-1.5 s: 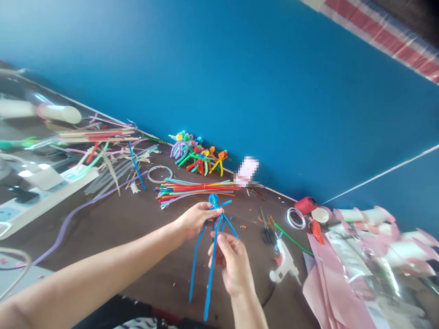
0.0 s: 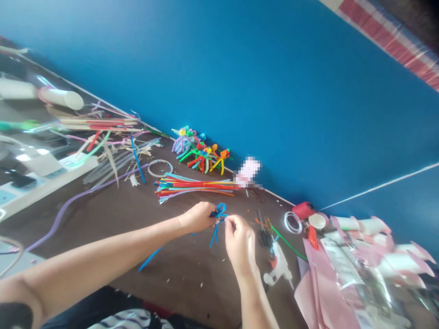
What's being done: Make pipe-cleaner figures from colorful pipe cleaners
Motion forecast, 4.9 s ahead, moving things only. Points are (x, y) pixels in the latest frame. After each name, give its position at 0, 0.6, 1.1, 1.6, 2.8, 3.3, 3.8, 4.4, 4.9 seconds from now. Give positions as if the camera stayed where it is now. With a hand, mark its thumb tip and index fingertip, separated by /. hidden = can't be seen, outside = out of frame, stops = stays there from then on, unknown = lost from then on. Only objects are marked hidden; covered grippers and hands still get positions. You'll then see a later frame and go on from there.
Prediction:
blue pipe-cleaner figure: (218, 219) (211, 212) (216, 219) (212, 212) (216, 216) (216, 217) (215, 219) (208, 214) (210, 217)
left hand: (217, 220)/(214, 225) (220, 205)/(215, 209) (221, 217)/(215, 222) (218, 209)/(212, 216) (225, 212)/(220, 214) (223, 219)/(221, 215) (217, 222)/(215, 218) (219, 210)/(214, 211) (219, 219)/(215, 218)
right hand: (229, 221)/(225, 223) (218, 234)/(215, 220) (236, 224)/(233, 224) (216, 230)/(211, 226) (218, 224)/(211, 228) (221, 223)/(218, 228) (222, 223)/(220, 229) (219, 229)/(215, 216) (225, 226)/(221, 228)

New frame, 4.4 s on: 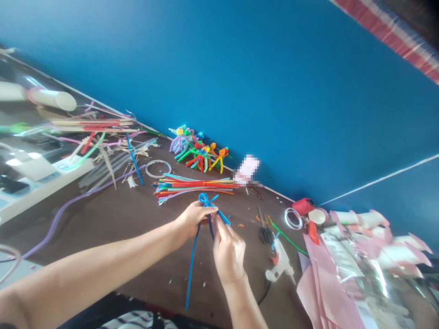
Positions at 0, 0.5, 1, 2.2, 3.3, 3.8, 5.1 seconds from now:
blue pipe-cleaner figure: (208, 213) (211, 216) (209, 211) (212, 214) (218, 208) (219, 211) (217, 217)
left hand: (219, 209)/(214, 210) (219, 217)/(216, 217) (219, 209)/(215, 209) (220, 213)/(219, 211) (224, 202)/(226, 203) (230, 213)/(228, 210) (224, 224)/(220, 222)
right hand: (220, 228)/(215, 215) (226, 225)/(221, 226) (222, 226)/(216, 221) (221, 218)/(220, 222) (196, 246)/(187, 245) (232, 219)/(227, 221) (224, 228)/(226, 236)

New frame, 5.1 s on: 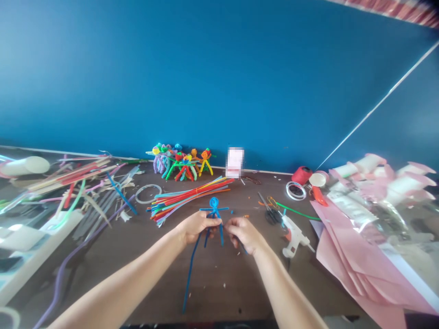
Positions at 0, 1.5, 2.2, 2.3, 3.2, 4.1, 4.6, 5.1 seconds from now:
blue pipe-cleaner figure: (214, 218) (213, 215) (207, 211) (206, 211) (212, 216) (208, 214) (210, 213) (208, 209)
left hand: (223, 222)/(219, 222) (222, 218)/(218, 225) (217, 207)/(215, 212) (216, 207)/(213, 211) (224, 223)/(220, 217) (220, 218)/(219, 215) (221, 218)/(217, 223) (220, 204)/(217, 209)
right hand: (224, 227)/(229, 232) (234, 220)/(231, 221) (221, 234)/(213, 229) (224, 234)/(216, 229) (231, 226)/(228, 229) (223, 223)/(222, 229) (224, 213)/(225, 219) (222, 220)/(214, 217)

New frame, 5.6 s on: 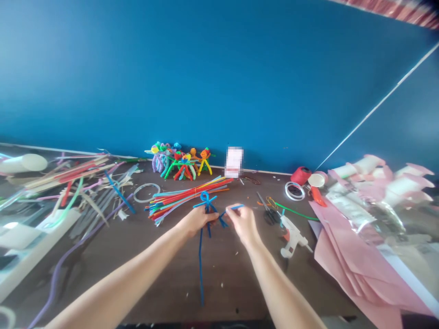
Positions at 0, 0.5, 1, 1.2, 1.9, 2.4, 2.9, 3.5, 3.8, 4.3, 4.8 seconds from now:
left hand: (220, 215)/(216, 220) (216, 206)/(214, 210) (220, 218)/(216, 222) (217, 216)/(215, 224) (217, 212)/(216, 214) (220, 217)/(218, 218) (219, 217)/(221, 213) (222, 217)/(214, 221) (222, 216)/(214, 221) (220, 214)/(216, 217) (220, 215)/(216, 222)
right hand: (226, 208)/(225, 211) (217, 224)/(212, 219) (227, 212)/(226, 214) (225, 215)/(223, 215) (228, 218)/(226, 218) (227, 219)/(226, 218) (225, 219)/(226, 220) (228, 214)/(227, 219) (221, 219)/(219, 220) (225, 221)/(223, 223) (223, 225)/(218, 224)

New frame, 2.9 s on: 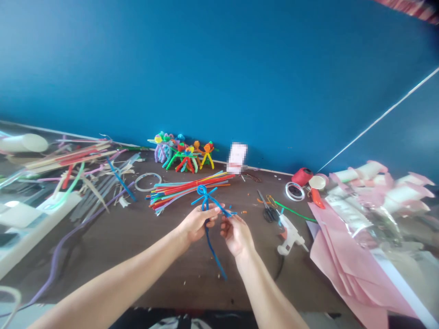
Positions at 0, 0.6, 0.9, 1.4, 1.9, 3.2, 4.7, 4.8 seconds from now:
left hand: (220, 210)/(222, 207) (223, 211)/(214, 215) (223, 210)/(214, 214) (221, 208)/(217, 211) (221, 209)/(217, 215) (220, 208)/(215, 214) (223, 209)/(220, 213) (223, 209)/(222, 212)
right hand: (226, 214)/(226, 214) (229, 209)/(228, 213) (223, 213)/(220, 213) (226, 215)/(223, 217) (224, 219)/(219, 217) (220, 228)/(214, 223) (230, 220)/(225, 217) (232, 218)/(229, 217)

